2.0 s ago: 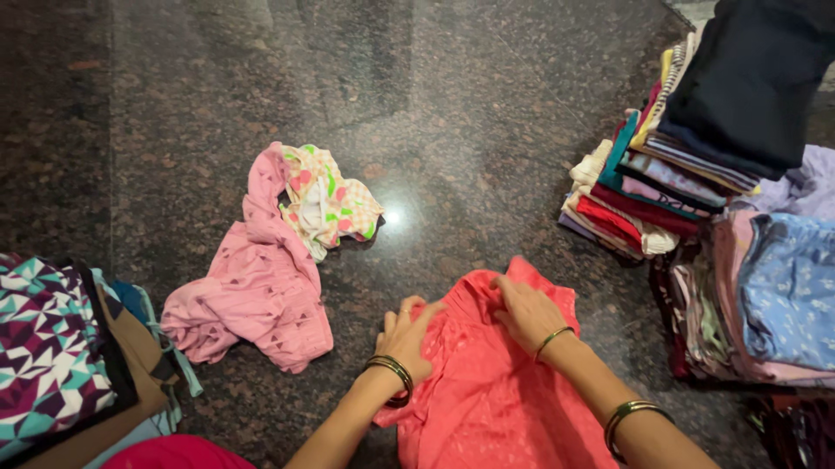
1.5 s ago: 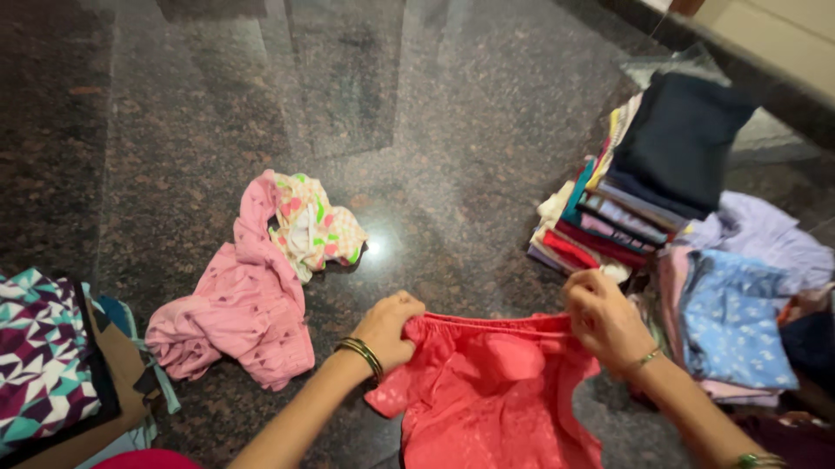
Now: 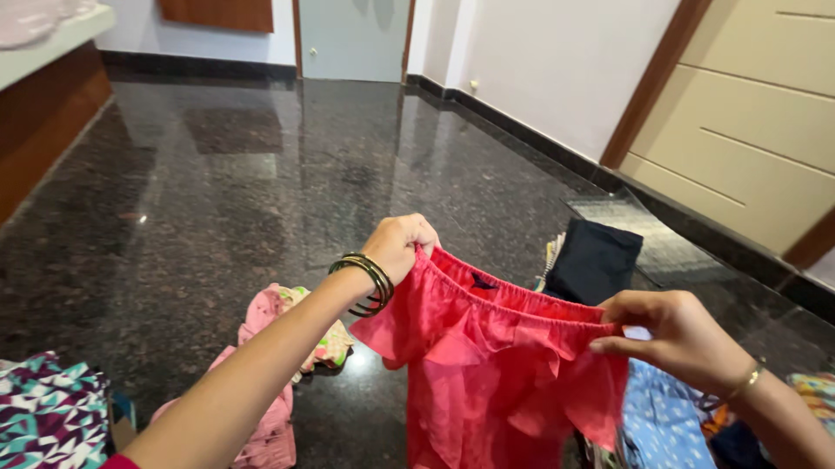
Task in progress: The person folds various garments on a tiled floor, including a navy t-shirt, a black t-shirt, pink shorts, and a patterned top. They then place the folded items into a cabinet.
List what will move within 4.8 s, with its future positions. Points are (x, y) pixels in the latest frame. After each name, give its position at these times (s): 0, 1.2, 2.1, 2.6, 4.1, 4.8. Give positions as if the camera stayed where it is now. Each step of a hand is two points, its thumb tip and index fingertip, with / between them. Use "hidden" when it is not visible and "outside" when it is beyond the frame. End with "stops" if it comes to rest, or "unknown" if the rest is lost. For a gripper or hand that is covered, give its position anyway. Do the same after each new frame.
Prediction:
coral red ruffled top: (502, 371) (575, 412) (571, 385) (563, 385) (581, 395) (558, 373)
left hand: (410, 250)/(422, 254) (460, 282)/(481, 285) (456, 275)/(493, 280) (452, 257)/(488, 257) (586, 308)/(605, 281) (557, 285)/(569, 277)
right hand: (597, 342)/(601, 331) (665, 364)/(653, 340) (711, 314)/(694, 310) (722, 321)/(694, 307) (620, 331)/(613, 307) (622, 390)/(601, 352)

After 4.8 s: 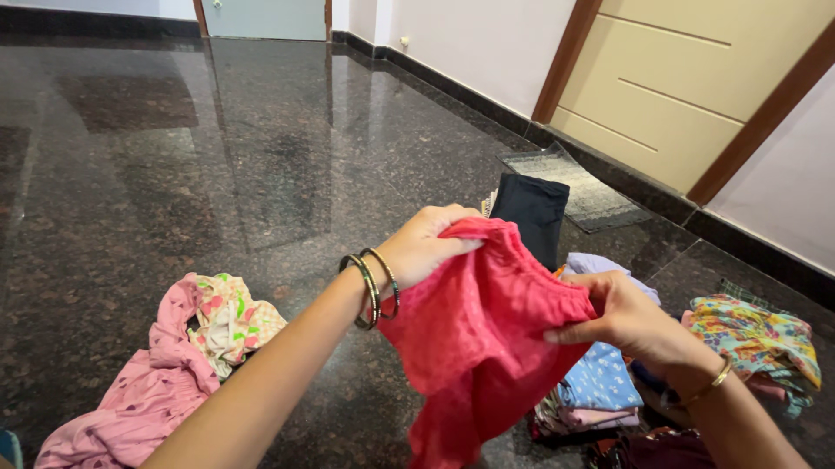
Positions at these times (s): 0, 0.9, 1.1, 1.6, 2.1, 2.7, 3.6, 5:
coral red ruffled top: (485, 332) (416, 459) (361, 468) (365, 468) (364, 451) outside outside outside
left hand: (479, 243)/(491, 233) (296, 389)/(315, 389) (280, 405)/(289, 399) (312, 465)/(308, 411) (294, 447)/(284, 394) (318, 446)/(302, 395) (290, 450)/(286, 437) outside/(291, 438)
right hand: (546, 341)/(526, 306) outside/(343, 466) outside (464, 440)/(460, 426) (431, 384)/(441, 376) (425, 405)/(431, 392) (354, 412)/(349, 403) outside

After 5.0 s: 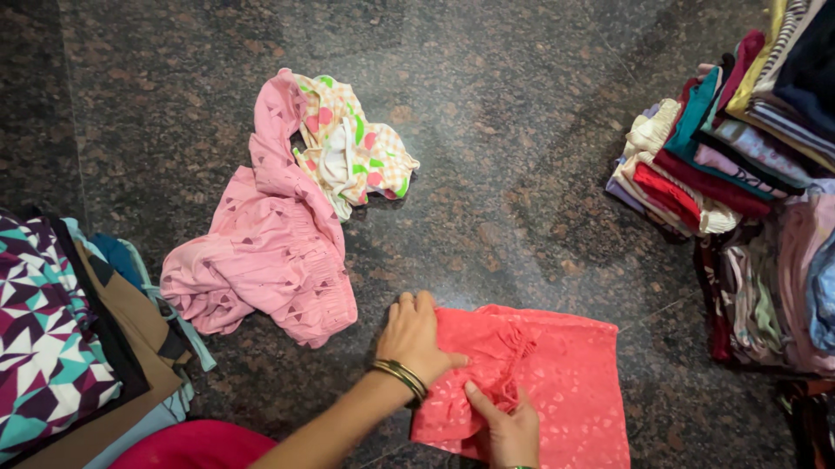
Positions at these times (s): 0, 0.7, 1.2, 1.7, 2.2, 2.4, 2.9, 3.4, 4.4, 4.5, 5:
coral red ruffled top: (532, 371) (562, 392) (591, 386) (650, 417) (663, 359) (793, 286) outside outside outside stops
pink patterned pants: (267, 241) (267, 241) (267, 241) (267, 241) (267, 241) (267, 241) (267, 241) (267, 241) (271, 239) (297, 243) (575, 337)
left hand: (462, 360)/(430, 307) (535, 392)/(519, 348) (585, 378)/(547, 351) (630, 408)/(630, 373) (649, 374)/(646, 311) (748, 280)/(761, 215) (814, 69)/outside (799, 119)/(826, 31) (344, 294)/(315, 263) (341, 290)/(312, 260) (552, 298)/(572, 269)
right hand: (472, 389)/(482, 379) (573, 393)/(578, 358) (580, 404)/(624, 384) (688, 421)/(628, 389) (661, 364)/(630, 347) (800, 291)/(771, 278) outside outside (488, 350)/(488, 295) (492, 352)/(493, 299) (523, 337)/(527, 304)

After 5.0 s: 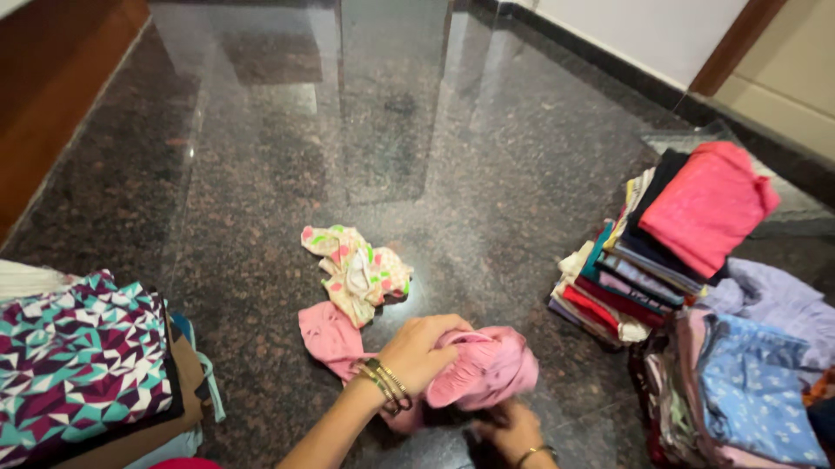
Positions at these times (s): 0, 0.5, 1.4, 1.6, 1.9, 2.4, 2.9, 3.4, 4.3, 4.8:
pink patterned pants: (457, 371) (435, 433) (544, 418) (609, 391) (702, 205) (638, 128) outside hidden outside outside
left hand: (451, 351)/(467, 335) (527, 281)/(558, 280) (502, 382)/(515, 358) (556, 292)/(565, 278) (531, 75)/(549, 57) outside outside outside outside outside
right hand: (479, 428)/(484, 399) (457, 427)/(453, 385) (565, 409)/(574, 379) (559, 330)/(561, 308) (715, 146)/(734, 115) (710, 45)/(703, 20) outside outside outside outside

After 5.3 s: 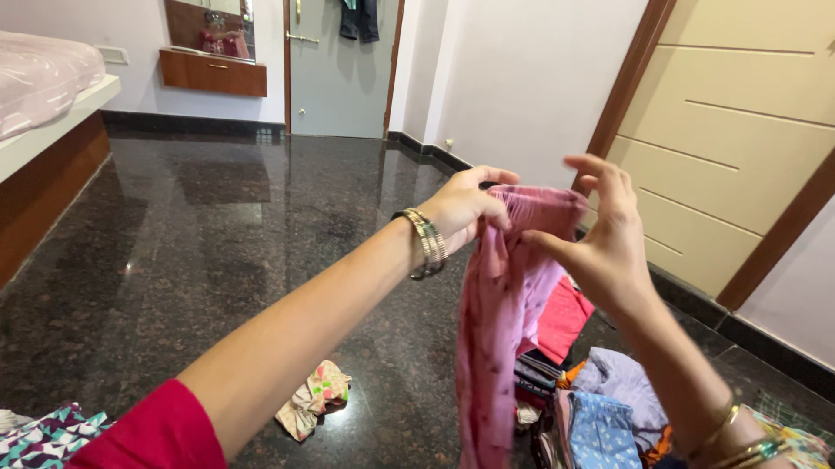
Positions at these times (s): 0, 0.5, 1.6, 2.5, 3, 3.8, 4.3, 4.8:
pink patterned pants: (502, 313) (516, 322) (489, 345) (413, 276) (411, 303) (466, 306) (485, 313) (474, 345)
left hand: (507, 215)/(520, 179) (503, 297)/(487, 267) (492, 314)/(471, 256) (397, 176)/(405, 171) (373, 183)/(374, 163) (466, 163)/(461, 213) (492, 161)/(495, 179) (491, 174)/(449, 155)
right hand: (536, 237)/(574, 162) (530, 223)/(548, 172) (501, 230)/(516, 195) (467, 305)/(451, 291) (476, 320)/(477, 292) (505, 314)/(516, 299) (487, 347)/(521, 320) (502, 320)/(534, 286)

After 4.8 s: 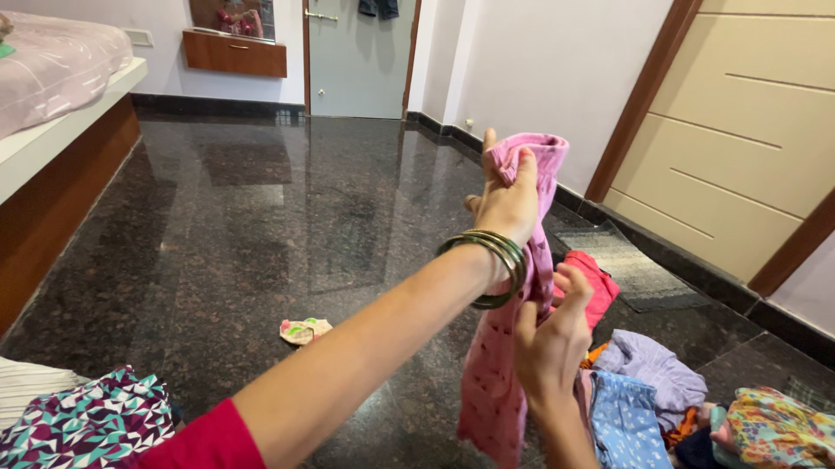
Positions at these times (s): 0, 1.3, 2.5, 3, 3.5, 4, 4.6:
pink patterned pants: (506, 319) outside outside outside outside outside outside
left hand: (527, 150)/(483, 131) (284, 428)/(268, 431) outside/(340, 441) outside/(342, 442) outside/(340, 439) outside/(333, 428) (367, 463)/(368, 442)
right hand: (534, 295)/(568, 263) outside outside outside outside outside outside

